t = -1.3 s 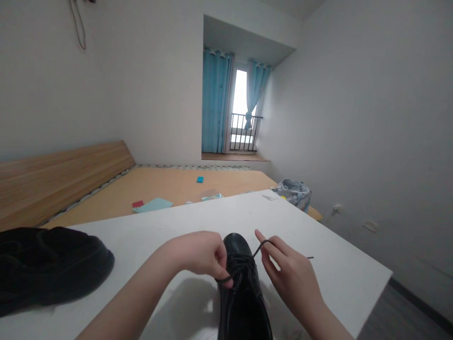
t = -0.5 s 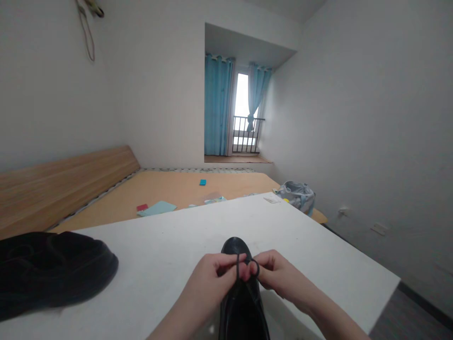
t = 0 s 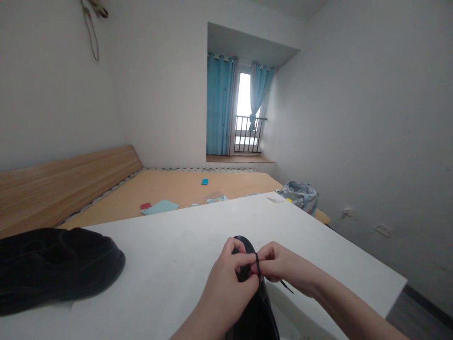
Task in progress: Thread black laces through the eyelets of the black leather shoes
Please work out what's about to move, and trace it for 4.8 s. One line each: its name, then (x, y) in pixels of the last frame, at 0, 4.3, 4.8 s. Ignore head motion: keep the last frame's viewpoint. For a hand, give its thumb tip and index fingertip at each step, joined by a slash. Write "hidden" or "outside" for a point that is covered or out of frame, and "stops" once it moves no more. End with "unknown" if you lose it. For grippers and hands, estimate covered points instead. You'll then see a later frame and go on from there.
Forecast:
black leather shoe: (256, 304) hidden (325, 251)
black leather shoe: (57, 267) (137, 268) (156, 288)
black shoelace: (258, 266) (331, 225) (331, 225)
left hand: (254, 275)/(256, 278) (185, 285)/(193, 277) unknown

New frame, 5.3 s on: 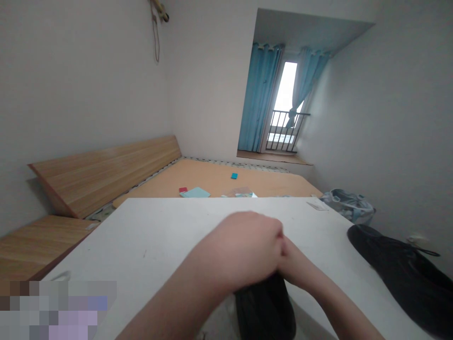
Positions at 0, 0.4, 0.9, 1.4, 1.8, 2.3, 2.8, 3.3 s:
black leather shoe: (260, 295) (261, 284) (261, 288) (263, 289) (262, 285) (262, 285) (262, 285) (266, 287)
black shoelace: (238, 225) (285, 220) (291, 250) (303, 244) (299, 258) stops
black insole: hidden (262, 248) (265, 246) (268, 254) (267, 241) (293, 245) (282, 224) (299, 244)
left hand: (265, 229)/(264, 239) (248, 240)/(257, 241) (260, 222)/(258, 229) (273, 224)/(272, 220) (257, 224)/(253, 220) (270, 203)/(271, 202) (267, 203)/(264, 199) (268, 258)/(274, 243)
right hand: (255, 243)/(250, 243) (293, 213)/(291, 213) (279, 237)/(278, 241) (296, 216)/(295, 226) (285, 246)/(273, 231) (288, 222)/(278, 227) (275, 228)/(282, 224) (288, 215)/(292, 227)

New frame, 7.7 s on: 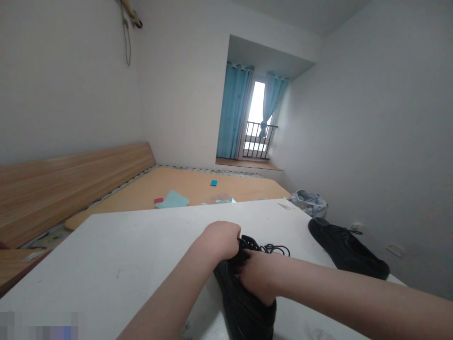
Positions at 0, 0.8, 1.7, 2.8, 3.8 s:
black leather shoe: (241, 293) (240, 291) (240, 302) (247, 305) (243, 285)
black shoelace: (274, 249) (274, 249) (274, 249) (274, 249) (263, 242)
left hand: (236, 243)/(237, 244) (234, 242)/(235, 243) (231, 247)/(233, 245) (241, 256)/(241, 253) (256, 248)/(252, 241)
right hand: (254, 302)/(241, 298) (265, 313)/(270, 303) (270, 303)/(257, 307) unknown

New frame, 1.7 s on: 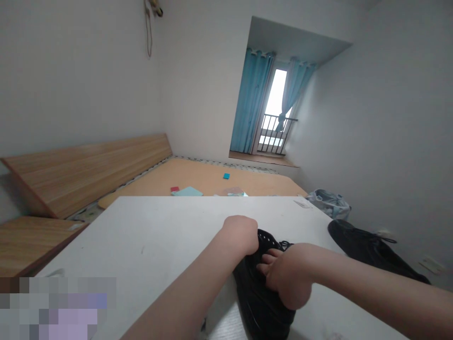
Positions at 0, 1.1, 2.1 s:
black leather shoe: (259, 293) (266, 297) (264, 278)
left hand: (251, 239)/(251, 237) (261, 249)/(259, 246) (280, 244)/(274, 236)

